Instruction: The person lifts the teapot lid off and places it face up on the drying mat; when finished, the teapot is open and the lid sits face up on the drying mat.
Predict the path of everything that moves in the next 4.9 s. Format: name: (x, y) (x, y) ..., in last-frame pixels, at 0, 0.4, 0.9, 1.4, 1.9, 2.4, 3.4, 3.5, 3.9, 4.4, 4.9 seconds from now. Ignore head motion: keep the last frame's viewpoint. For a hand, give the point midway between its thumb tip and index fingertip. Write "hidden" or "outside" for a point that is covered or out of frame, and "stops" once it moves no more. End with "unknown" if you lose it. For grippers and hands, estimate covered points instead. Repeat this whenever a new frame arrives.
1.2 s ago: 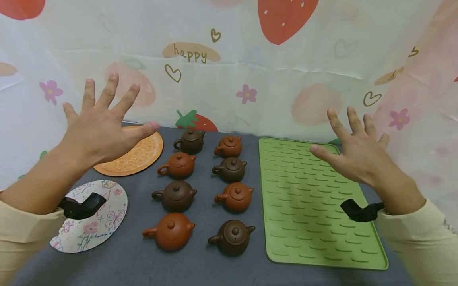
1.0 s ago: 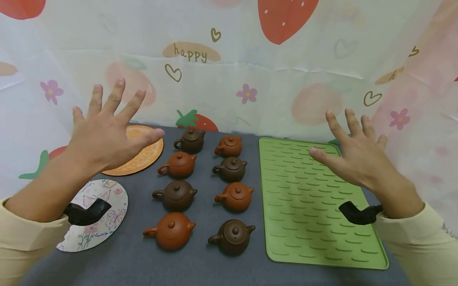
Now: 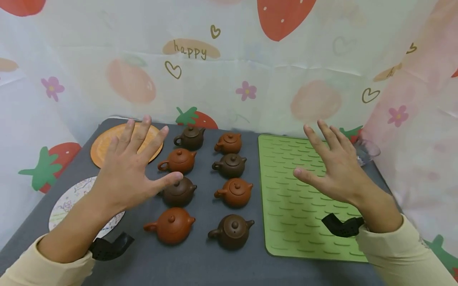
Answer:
dark brown teapot lid: (235, 226) (235, 226) (235, 226) (235, 226) (235, 226) (235, 226) (234, 223) (236, 221) (246, 213) (276, 205) (301, 204)
left hand: (175, 152) (189, 170) (200, 183) (214, 195) (221, 211) (222, 223) (220, 228) stops
right hand: (293, 149) (284, 162) (274, 173) (266, 183) (254, 194) (240, 208) (232, 218) (234, 216) (249, 208) (275, 195) (301, 196)

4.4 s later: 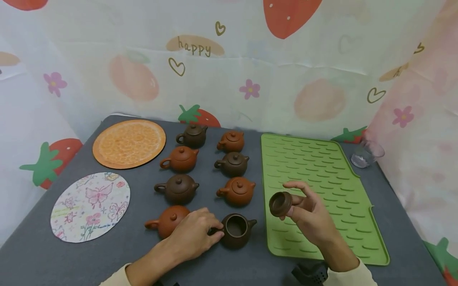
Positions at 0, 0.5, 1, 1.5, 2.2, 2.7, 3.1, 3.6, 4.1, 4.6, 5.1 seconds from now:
dark brown teapot lid: (280, 204) (306, 203) (336, 208) (346, 216) (341, 225) (340, 228) stops
left hand: (223, 227) (223, 227) (222, 226) (222, 226) (222, 226) (222, 226) (222, 226) (222, 225) (215, 212) (186, 198) (166, 199)
right hand: (279, 194) (305, 196) (328, 201) (336, 209) (328, 216) (327, 220) (328, 221) (333, 215) (331, 200) (316, 191) (286, 190)

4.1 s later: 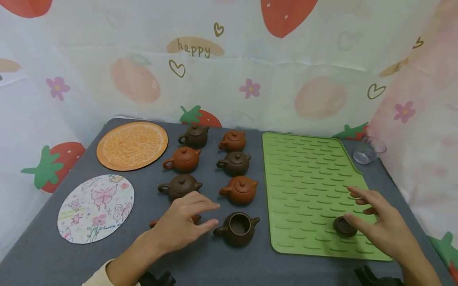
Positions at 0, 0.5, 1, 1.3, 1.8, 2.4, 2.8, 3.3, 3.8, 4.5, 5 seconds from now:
larger red-brown teapot lid: (178, 217) (178, 217) (178, 217) (178, 217) (178, 217) (178, 217) (178, 217) (178, 217) (175, 218) (177, 209) (201, 193)
left hand: (218, 211) (189, 197) (169, 199) (162, 201) (161, 207) (163, 215) stops
right hand: (334, 196) (318, 188) (288, 187) (267, 188) (230, 192) (195, 198) (180, 206) (173, 210) (174, 213) (183, 201) (210, 193)

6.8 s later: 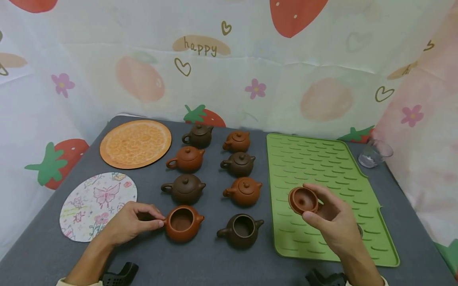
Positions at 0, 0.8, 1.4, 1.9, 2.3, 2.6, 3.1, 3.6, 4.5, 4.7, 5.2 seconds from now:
larger red-brown teapot lid: (303, 201) (310, 216) (310, 223) (310, 224) (313, 222) stops
left hand: (167, 216) (167, 216) (166, 216) (166, 216) (167, 212) (167, 204) (185, 188) (204, 172) (235, 173) (234, 174) (232, 181)
right hand: (296, 194) (301, 209) (298, 216) (297, 218) (301, 215) (306, 208) (303, 196) (290, 181) (258, 167) (255, 167) (247, 173)

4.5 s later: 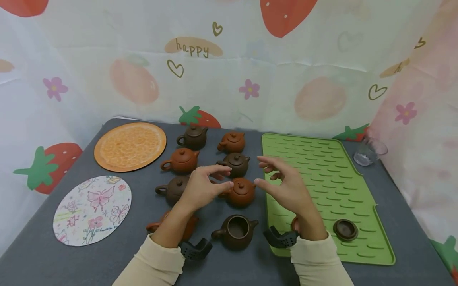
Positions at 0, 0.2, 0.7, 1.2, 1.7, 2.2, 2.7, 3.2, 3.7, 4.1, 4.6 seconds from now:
small red-brown teapot lid: (241, 188) (241, 188) (241, 188) (241, 188) (239, 187) (240, 183) (243, 180) (246, 175) (248, 173) (255, 173) (270, 172)
left hand: (229, 173) (229, 175) (227, 182) (227, 186) stops
right hand: (252, 167) (249, 168) (241, 174) (237, 180) (237, 182) (239, 178) (245, 173) (245, 165) (246, 171) (248, 170) (263, 170)

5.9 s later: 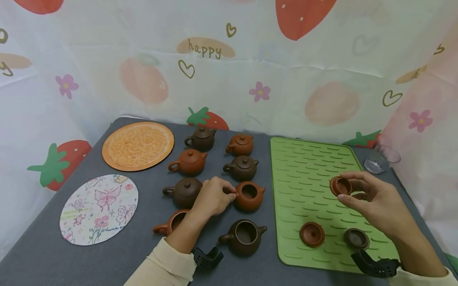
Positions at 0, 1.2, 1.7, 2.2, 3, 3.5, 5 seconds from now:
small red-brown teapot lid: (341, 187) (345, 204) (344, 212) stops
left hand: (234, 190) (234, 190) (234, 190) (234, 190) (233, 185) (210, 167) (174, 173)
right hand: (328, 183) (330, 199) (330, 206) (330, 208) (335, 198) (339, 179) (281, 158)

